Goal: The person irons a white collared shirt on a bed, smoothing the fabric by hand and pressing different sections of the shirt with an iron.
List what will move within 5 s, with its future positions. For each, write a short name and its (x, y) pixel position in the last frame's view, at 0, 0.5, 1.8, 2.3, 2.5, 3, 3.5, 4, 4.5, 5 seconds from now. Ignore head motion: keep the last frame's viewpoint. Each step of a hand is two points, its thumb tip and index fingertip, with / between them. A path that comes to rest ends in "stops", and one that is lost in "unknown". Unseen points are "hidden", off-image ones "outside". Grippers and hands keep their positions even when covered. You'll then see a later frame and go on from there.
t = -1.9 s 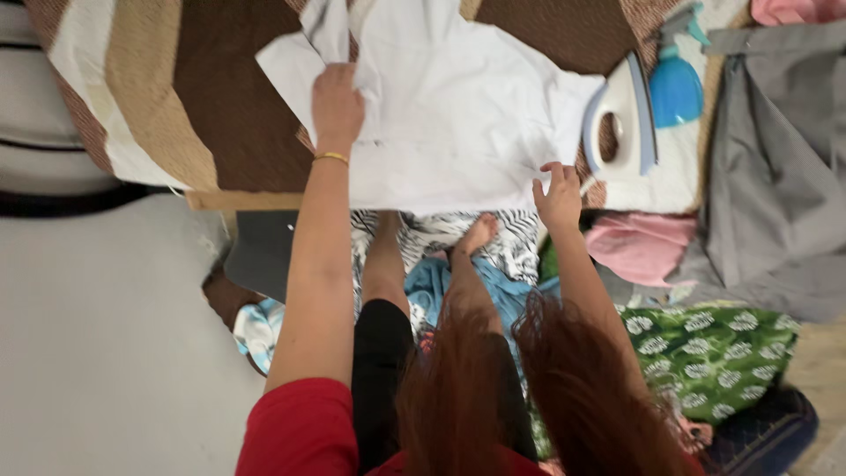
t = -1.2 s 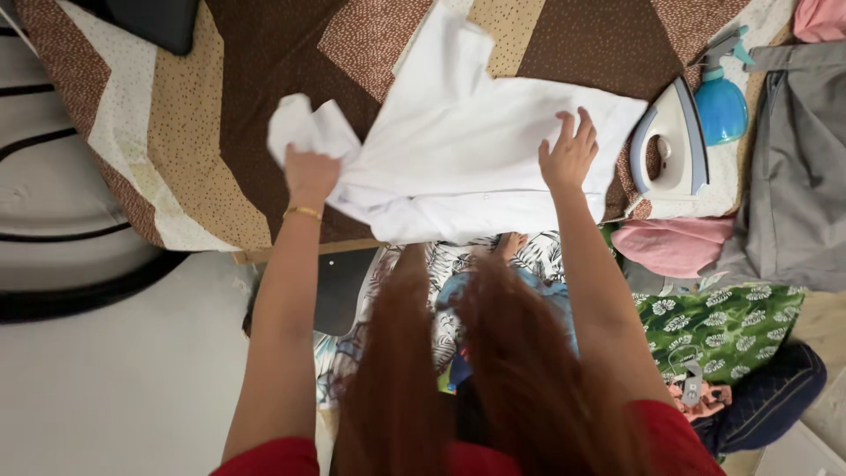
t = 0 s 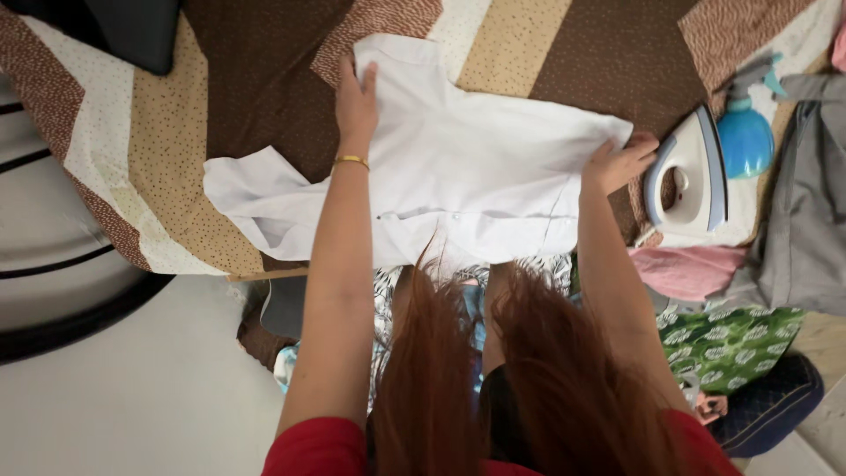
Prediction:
white and blue iron: (687, 175) (687, 175) (742, 178) (665, 151) (551, 118) (403, 62) (415, 78) (402, 96) (398, 101) (415, 45)
left hand: (374, 66)/(347, 56) (376, 77)/(374, 90) (507, 133)/(506, 113) (373, 143)/(349, 129) (353, 136)/(326, 129) (389, 153)/(384, 167) (354, 152)/(358, 165) (355, 153)/(360, 164) (346, 153)/(356, 163) (339, 155)/(347, 162)
right hand: (611, 144)/(634, 139) (434, 52)/(448, 38) (655, 195)/(691, 180) (641, 160)/(661, 161) (533, 137)/(563, 120) (415, 79)/(456, 64) (428, 112)/(471, 96) (411, 138)/(436, 114) (400, 145)/(432, 123) (412, 69)/(445, 59)

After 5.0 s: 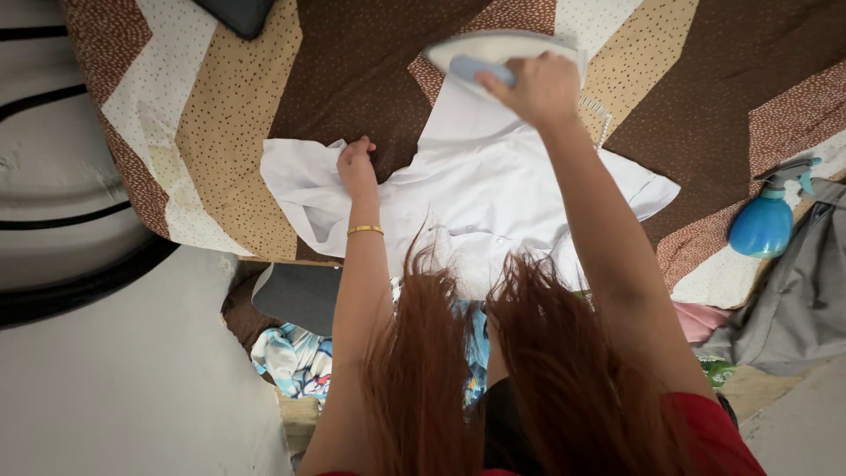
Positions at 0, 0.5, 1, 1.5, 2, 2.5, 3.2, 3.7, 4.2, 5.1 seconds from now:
white collared shirt: (469, 198) (469, 198) (469, 198) (469, 198) (469, 198) (469, 198) (453, 209) (504, 204) (509, 161) (473, 177)
white and blue iron: (502, 63) (502, 100) (508, 82) (517, 110) (750, 275) (826, 407) (715, 427) stops
left hand: (364, 139)/(371, 149) (366, 136)/(375, 148) (363, 133)/(370, 147) (367, 133)/(376, 148) (354, 125)/(364, 138) (413, 168)/(396, 140) (437, 147)/(417, 118) (451, 73)/(437, 66) outside (433, 182)/(431, 165)
right hand: (479, 78)/(509, 75) (482, 134)/(526, 124) (467, 118)/(502, 105) (472, 132)/(505, 117) (636, 184)/(646, 194) (684, 292)/(695, 305) (630, 251)/(660, 247) (659, 196)/(658, 196) (722, 132)/(723, 130) (656, 263)/(693, 263)

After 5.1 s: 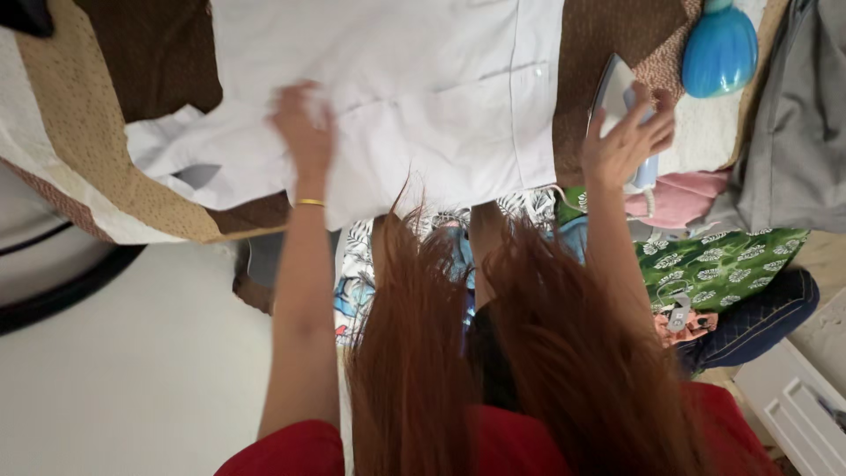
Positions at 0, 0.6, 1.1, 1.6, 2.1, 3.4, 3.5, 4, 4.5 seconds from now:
white and blue iron: (624, 126) (624, 126) (624, 126) (624, 126) (624, 126) (624, 126) (624, 126) (583, 124) (527, 11)
white iron power cord: (634, 214) (531, 197) (488, 186) (487, 171) (497, 184) (406, 202) (402, 198) (402, 197) (371, 105)
left hand: (327, 106)/(314, 88) (423, 207)/(428, 201) (442, 221)/(445, 212) (447, 218)/(446, 203) (445, 216)/(443, 202) (306, 241)/(295, 244) (301, 236)/(289, 237) (314, 218)/(303, 217) (255, 148)/(246, 150)
right hand: (603, 112)/(639, 92) (480, 215)/(479, 199) (485, 192)/(475, 178) (514, 177)/(511, 168) (540, 167)/(548, 162) (508, 185)/(516, 177) (525, 170)/(528, 159) (590, 118)/(596, 124) outside/(548, 8)

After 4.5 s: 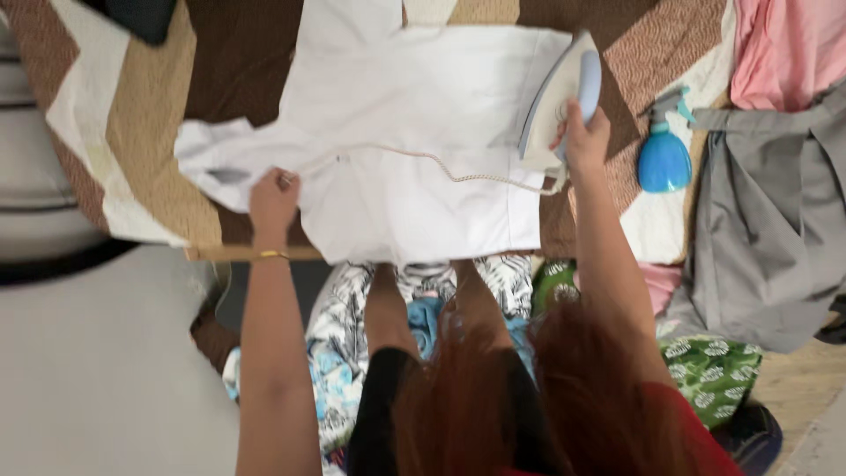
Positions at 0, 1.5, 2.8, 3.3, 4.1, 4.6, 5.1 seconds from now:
white and blue iron: (562, 106) outside outside outside outside outside outside
white iron power cord: (416, 156) (399, 156) stops
left hand: (298, 175)/(288, 176) (307, 47)/(287, 49) (247, 63)/(244, 72) (246, 61)/(259, 84) (254, 52)/(259, 81) (262, 56)/(246, 69) (343, 59)/(294, 35)
right hand: (571, 99)/(569, 111) (385, 115)/(410, 100) (365, 104)/(388, 94) (348, 107)/(376, 103) (393, 131)/(415, 118) (374, 137)/(397, 125) (474, 118)/(500, 105)

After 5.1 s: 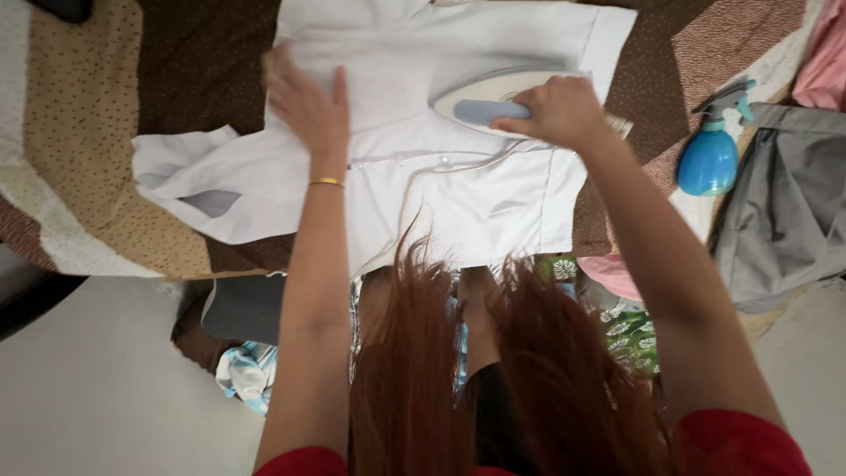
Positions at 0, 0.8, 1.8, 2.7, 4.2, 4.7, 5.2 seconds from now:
white and blue iron: (509, 104) (530, 127) (517, 78) (486, 25) (500, 76) (606, 78) (502, 113)
left hand: (342, 62)/(285, 40) (433, 23)/(446, 3) (415, 2)/outside (305, 51)/(278, 49) (316, 54)/(303, 58) (318, 63)/(300, 75) (286, 76)/(281, 80)
right hand: (495, 129)/(520, 109) (540, 132)/(532, 146) (524, 77)/(513, 92) (497, 7)/(483, 39) (506, 76)/(492, 103) (600, 114)/(624, 98) (480, 140)/(513, 138)

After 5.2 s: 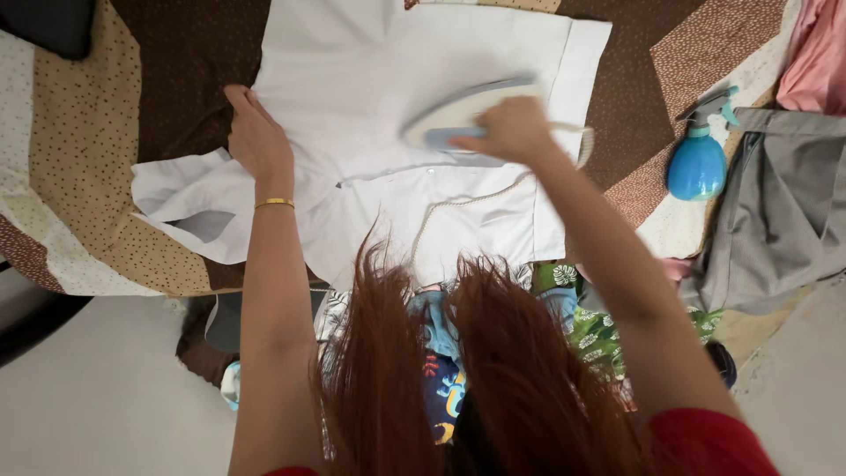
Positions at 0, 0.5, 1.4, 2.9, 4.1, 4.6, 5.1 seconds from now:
white and blue iron: (476, 118) (511, 118) (485, 125) (532, 92) (322, 116) (513, 64) (472, 75)
left hand: (251, 91)/(248, 95) (251, 83)/(249, 90) (258, 92)/(255, 99) (293, 117)/(278, 123) (251, 103)/(246, 110) (374, 101)/(318, 57) (369, 95)/(311, 55)
right hand: (454, 147)/(491, 143) (492, 146)/(524, 131) (467, 153)/(505, 144) (549, 69)/(538, 105) (302, 137)/(342, 133) (504, 56)/(531, 83) (457, 68)/(482, 98)

